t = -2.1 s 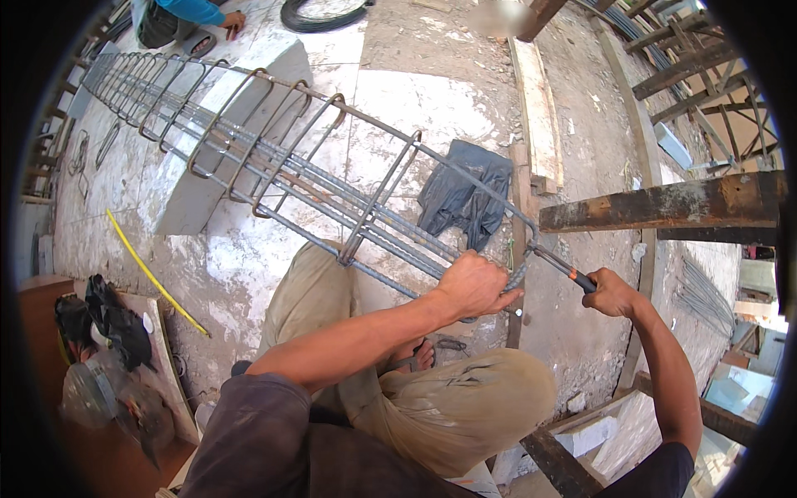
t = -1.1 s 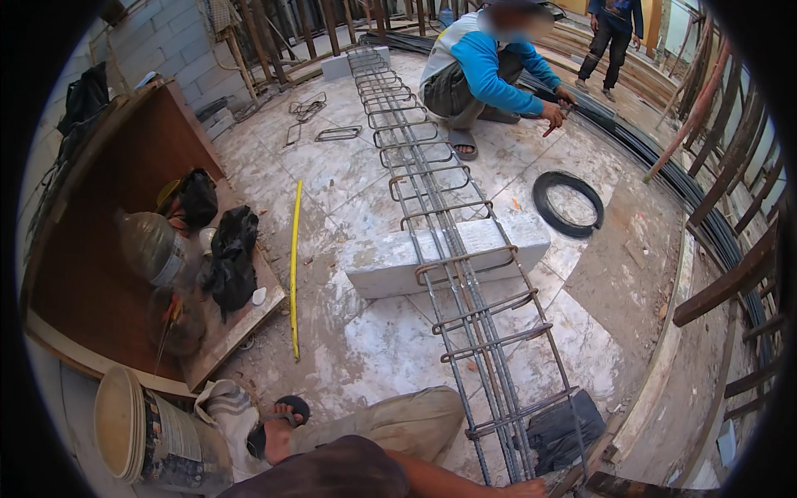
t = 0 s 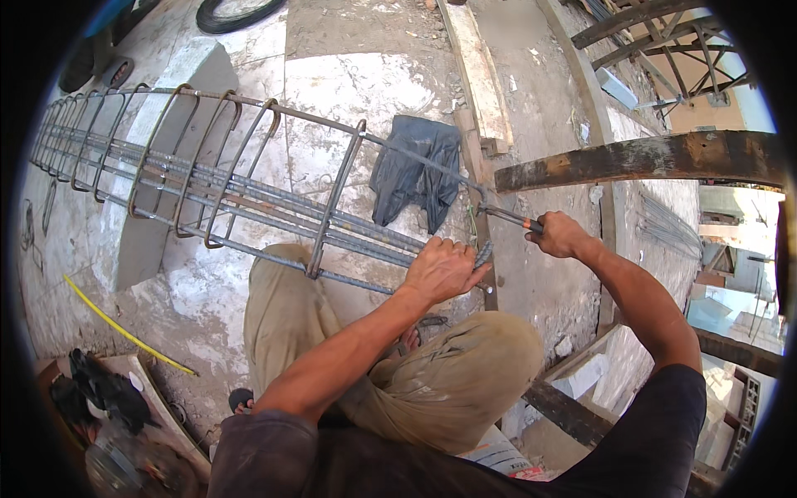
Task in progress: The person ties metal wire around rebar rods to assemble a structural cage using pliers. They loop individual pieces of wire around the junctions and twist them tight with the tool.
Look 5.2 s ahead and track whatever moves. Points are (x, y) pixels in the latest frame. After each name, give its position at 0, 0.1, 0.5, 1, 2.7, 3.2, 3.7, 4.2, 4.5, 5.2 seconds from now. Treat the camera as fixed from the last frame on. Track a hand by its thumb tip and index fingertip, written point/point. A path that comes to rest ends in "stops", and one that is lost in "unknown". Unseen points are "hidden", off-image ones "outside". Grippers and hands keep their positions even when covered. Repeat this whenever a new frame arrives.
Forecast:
pliers with black and orange handles: (516, 219) (516, 223) (522, 224) (520, 225) (516, 239) (510, 281) (512, 271) stops
long rebar cage: (218, 187) (217, 189) (221, 187) (147, 152) (206, 178) (203, 180) (200, 180) (209, 182) (217, 179) (220, 182)
left hand: (485, 268)/(459, 262) (481, 269)/(456, 264) (483, 267)/(459, 261) (493, 261)/(473, 253) (483, 253)/(461, 241) (481, 257)/(460, 245) (344, 127)/(342, 101) (348, 140)/(358, 122) stops
right hand: (530, 237)/(544, 235) (530, 242)/(544, 239) (551, 247)/(556, 246) (532, 244)/(542, 238) (543, 257)/(542, 242) (506, 276)/(515, 255) (478, 181)/(474, 188) (482, 183)/(475, 190) (483, 181)/(476, 195) (482, 175)/(481, 194)

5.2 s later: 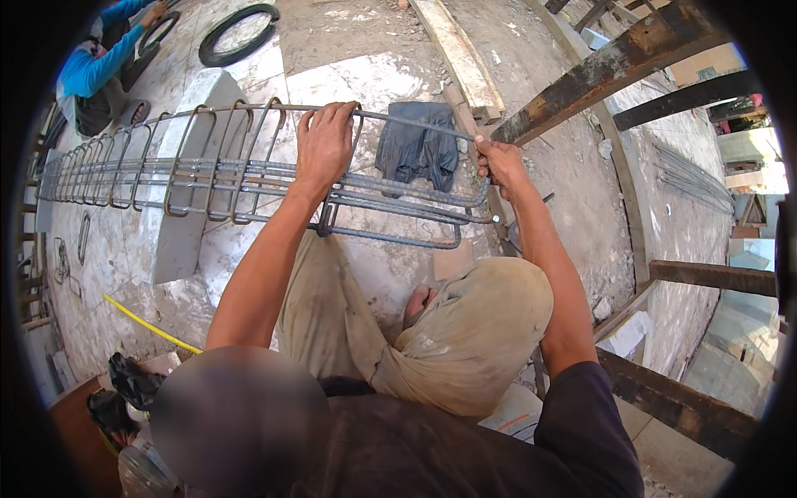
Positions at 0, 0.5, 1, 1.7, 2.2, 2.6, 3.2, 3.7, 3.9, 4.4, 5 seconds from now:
left hand: (349, 122)/(353, 103) (349, 119)/(349, 94) (358, 127)/(356, 105) (358, 123)/(354, 104) (360, 118)/(354, 106) (366, 105)/(352, 116) (364, 105)/(345, 120) (361, 104)/(343, 120) (363, 105)/(343, 119) (364, 106)/(350, 118) (366, 105)/(351, 115)
right hand: (474, 135)/(477, 153) (475, 137)/(478, 153) (473, 136)/(476, 154) (473, 137)/(475, 154) (473, 139)/(472, 156) (473, 138)/(471, 153) (507, 215)/(503, 218) (468, 249)/(461, 246) (448, 237)/(436, 233) (442, 225)/(437, 236) (443, 222)/(439, 231)

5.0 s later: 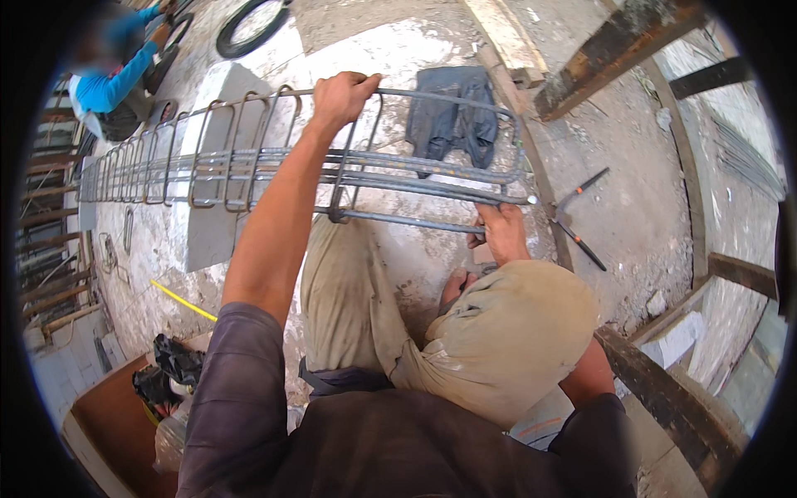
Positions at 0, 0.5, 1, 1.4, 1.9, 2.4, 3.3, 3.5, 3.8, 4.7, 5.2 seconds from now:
pliers with black and orange handles: (575, 215) (575, 215) (575, 215) (575, 215) (575, 215) (575, 215) (578, 213) (578, 213) (577, 225) (571, 158) (558, 148)
left hand: (382, 77)/(370, 89) (377, 78)/(363, 94) (376, 80)/(360, 98) (378, 76)/(364, 96) (364, 84)/(369, 78) (345, 101)/(364, 78) (366, 94)/(367, 80) stops
right hand: (479, 201)/(476, 212) (567, 257)/(594, 213) (536, 161)/(539, 151) (510, 116)/(502, 140) (512, 103)/(509, 128) (511, 103)/(509, 129) (569, 247)/(582, 187) (574, 247)/(579, 184) (581, 247)/(588, 208) (586, 184)/(581, 161) (578, 171)/(565, 137)

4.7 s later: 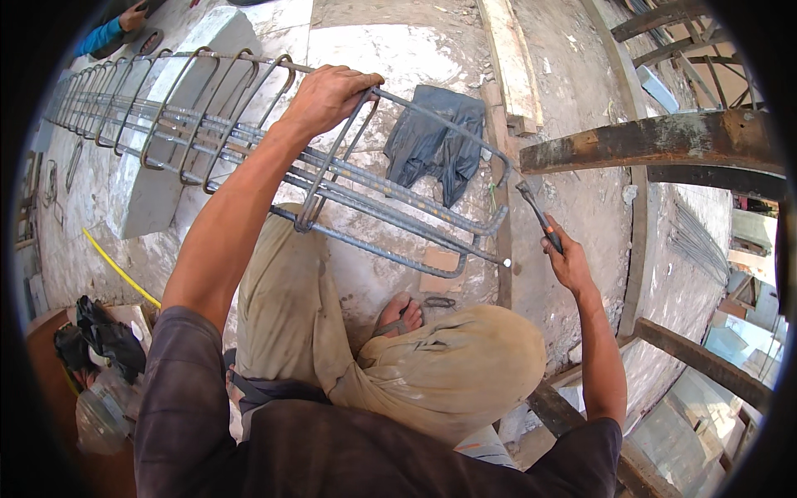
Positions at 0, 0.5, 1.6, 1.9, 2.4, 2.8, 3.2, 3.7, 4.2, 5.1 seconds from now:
pliers with black and orange handles: (539, 217) (531, 205) (526, 238) stops
long rebar cage: (222, 134) (221, 138) (221, 132) (235, 117) (221, 133) (208, 128) stops
short piece of tie wire: hidden hidden hidden (459, 318) (508, 315) (654, 153) outside (288, 71) (334, 80) (375, 85)
left hand: (370, 93)/(379, 79) (368, 95)/(377, 79) (358, 89)/(365, 73) (363, 89)/(367, 72) (369, 102)/(377, 79) (645, 155)/(627, 55) (363, 0)/outside (262, 88)/(268, 88) (290, 101)/(281, 108) (372, 102)/(358, 113)
right hand: (545, 243)/(546, 220) (542, 230)/(541, 197) (479, 315)/(489, 298) (472, 323)/(479, 318) (520, 332)/(518, 334) (622, 190)/(623, 171) outside (290, 50)/(318, 47) (362, 68)/(367, 64) (385, 73)/(390, 67)

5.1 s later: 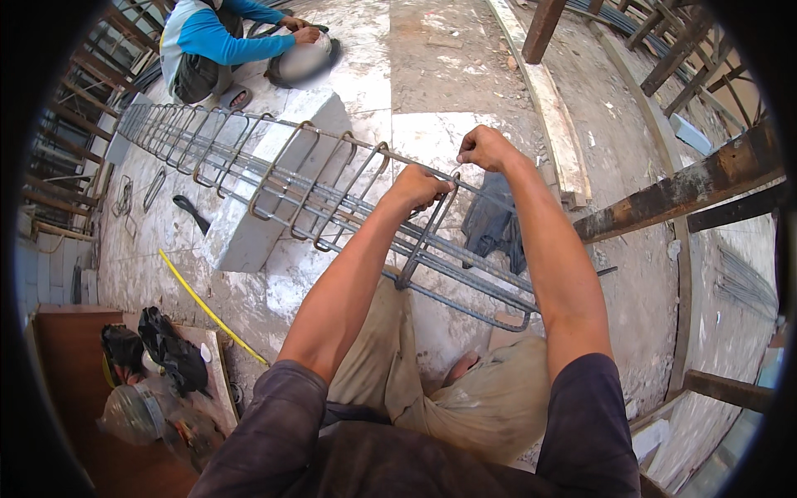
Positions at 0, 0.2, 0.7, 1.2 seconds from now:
right hand: (462, 161)/(465, 155) (465, 162)/(467, 155) (465, 172)/(474, 170) (462, 203)/(462, 198)

